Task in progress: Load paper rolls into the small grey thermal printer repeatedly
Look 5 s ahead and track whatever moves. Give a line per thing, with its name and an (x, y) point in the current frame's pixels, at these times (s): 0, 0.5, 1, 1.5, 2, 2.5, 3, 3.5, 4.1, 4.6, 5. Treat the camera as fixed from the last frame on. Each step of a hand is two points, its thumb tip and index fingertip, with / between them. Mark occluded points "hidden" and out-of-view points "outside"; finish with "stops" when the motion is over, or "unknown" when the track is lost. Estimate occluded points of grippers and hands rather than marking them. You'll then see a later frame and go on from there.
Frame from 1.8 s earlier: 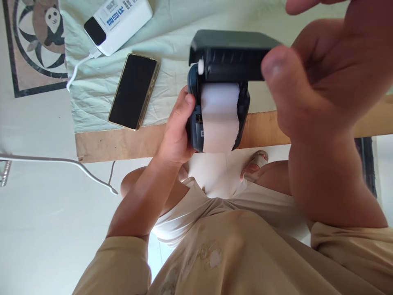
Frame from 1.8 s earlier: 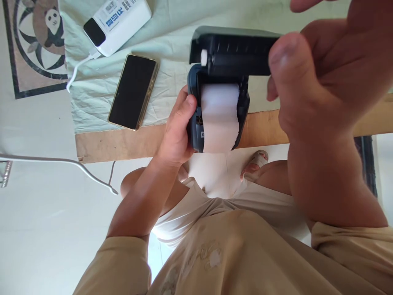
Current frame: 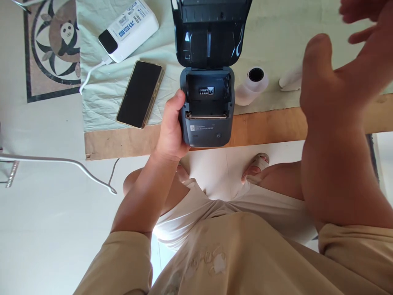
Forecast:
small grey thermal printer: (208, 107) (207, 106) (208, 108) (211, 110) (208, 109) (212, 110) (215, 110) (215, 111) (217, 114) (219, 112) (218, 110)
white paper roll with narrow core: (291, 79) (304, 66) (269, 57) (216, 100) (211, 111) (214, 115) (217, 134) (216, 138) (216, 142) (218, 138) (218, 135)
left hand: (165, 78)/(206, 86) (171, 74)/(204, 88) (181, 83)/(200, 96) (192, 90)/(198, 92) (203, 101)/(200, 100) (212, 118)/(201, 86) (216, 125)/(204, 98) (199, 110)/(201, 90) (205, 106)/(212, 101) (191, 91)/(212, 99) (194, 89)/(204, 104)
right hand: (304, 54)/(319, 9) (288, 82)/(314, 30) (240, 72)/(250, 34) (226, 96)/(221, 105) (209, 129)/(219, 128) (238, 68)/(249, 65) (232, 114)/(223, 107) (225, 113)/(219, 104) (226, 120)/(213, 85) (231, 116)/(217, 91) (233, 114)/(221, 80)

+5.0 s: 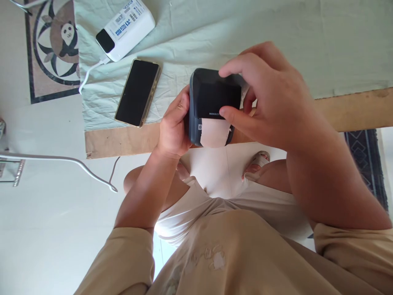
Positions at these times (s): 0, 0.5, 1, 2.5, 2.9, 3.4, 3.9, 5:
small grey thermal printer: (214, 107) (213, 107) (213, 109) (208, 106) (203, 107) (204, 107) (208, 106) (213, 107)
white paper roll with wide core: (250, 78) (250, 78) (250, 78) (250, 78) (250, 78) (250, 78) (251, 78) (224, 85)
white paper roll with narrow core: (214, 132) (213, 134) (216, 109) (350, 9) (309, 49) (304, 59) stops
left hand: (189, 86)/(199, 100) (191, 88)/(200, 98) (198, 103)/(206, 89) (176, 82)/(199, 93) (169, 85)/(197, 95) (174, 84)/(196, 88) (189, 87)/(202, 88) (198, 88)/(203, 87)
right hand: (229, 111)/(216, 77) (225, 123)/(208, 83) (258, 62)/(241, 65) (349, 6)/(337, 8) (283, 79)/(312, 45) (277, 66)/(296, 25) (241, 90)/(246, 63) (235, 96)/(230, 90)

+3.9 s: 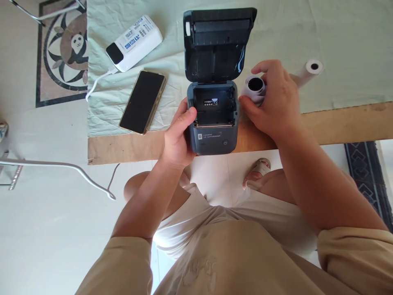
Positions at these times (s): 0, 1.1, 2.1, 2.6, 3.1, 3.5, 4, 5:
small grey thermal printer: (212, 117) (217, 118) (220, 120) stops
white paper roll with wide core: (254, 90) (229, 98) (224, 123) (225, 139) (222, 144) (225, 144) (224, 142) (227, 116)
left hand: (195, 100)/(207, 100) (204, 101)/(207, 99) (222, 124)/(210, 98) (219, 136)/(201, 93) (209, 121)/(213, 108) (214, 112)/(217, 92) (193, 95)/(215, 98) (202, 100)/(218, 104)
right hand: (244, 101)/(248, 77) (239, 108)/(235, 104) (259, 82)/(271, 27) (234, 112)/(237, 104) (228, 130)/(222, 91) (229, 129)/(225, 86) (230, 116)/(232, 78) (269, 68)/(282, 87)

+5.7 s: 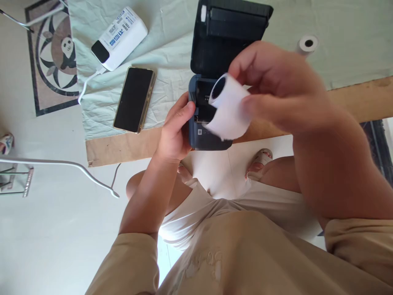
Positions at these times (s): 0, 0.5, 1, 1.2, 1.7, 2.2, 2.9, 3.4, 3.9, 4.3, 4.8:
small grey thermal printer: (210, 112) (204, 107) (205, 108) (207, 109) (206, 108) (209, 110) (211, 111) (209, 111) (208, 112) (210, 112) (211, 106)
white paper roll with wide core: (231, 102) (263, 58) (241, 84) stops
white paper roll with narrow core: (305, 48) (305, 48) (305, 48) (305, 48) (297, 28) (218, 94) (214, 95) (205, 107) (206, 115) (210, 116) (210, 122)
left hand: (189, 96)/(204, 102) (168, 90)/(196, 97) (172, 96)/(195, 95) (173, 96)/(195, 96) (175, 94)/(195, 100) (189, 93)/(198, 103) (194, 91)/(202, 98) (189, 92)/(197, 103) (202, 106)/(201, 106) (211, 119)/(197, 87) (204, 120)/(194, 84)
right hand: (237, 108)/(228, 85) (240, 77)/(256, 65) (265, 64)/(267, 31) (287, 67)/(301, 27) (292, 45)/outside (228, 105)/(235, 67) (219, 97)/(214, 98) (218, 99)/(222, 106) (201, 135)/(205, 133) (250, 68)/(241, 23) (228, 102)/(223, 89)

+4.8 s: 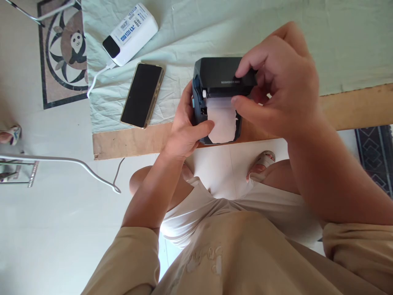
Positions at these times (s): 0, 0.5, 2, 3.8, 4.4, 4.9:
white paper roll with wide core: (251, 82) (251, 82) (251, 82) (251, 82) (252, 79) (278, 51)
white paper roll with narrow core: (221, 116) (223, 131) (220, 133) (341, 20) (299, 52) (299, 52)
left hand: (212, 116)/(203, 80) (210, 125)/(204, 83) (193, 86)/(205, 98) (196, 91)/(209, 92) stops
right hand: (237, 99)/(233, 85) (226, 109)/(226, 98) (230, 118)/(215, 80) (297, 54)/(309, 23) (243, 87)/(237, 65) (267, 68)/(284, 19)

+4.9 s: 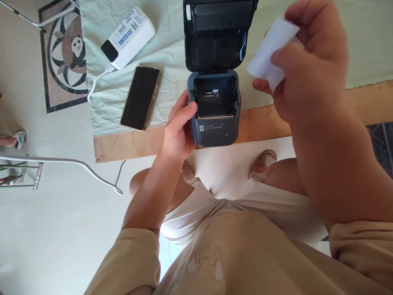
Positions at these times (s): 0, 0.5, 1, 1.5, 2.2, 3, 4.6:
white paper roll with wide core: (273, 52) (250, 70) (224, 90) (220, 106) (220, 116) (217, 141) (218, 110)
left hand: (192, 93)/(204, 94) (198, 94)/(208, 93) (199, 96)/(209, 92) (195, 92)/(209, 99) (218, 120)/(204, 83) (205, 105)/(207, 92) (197, 93)/(210, 99)

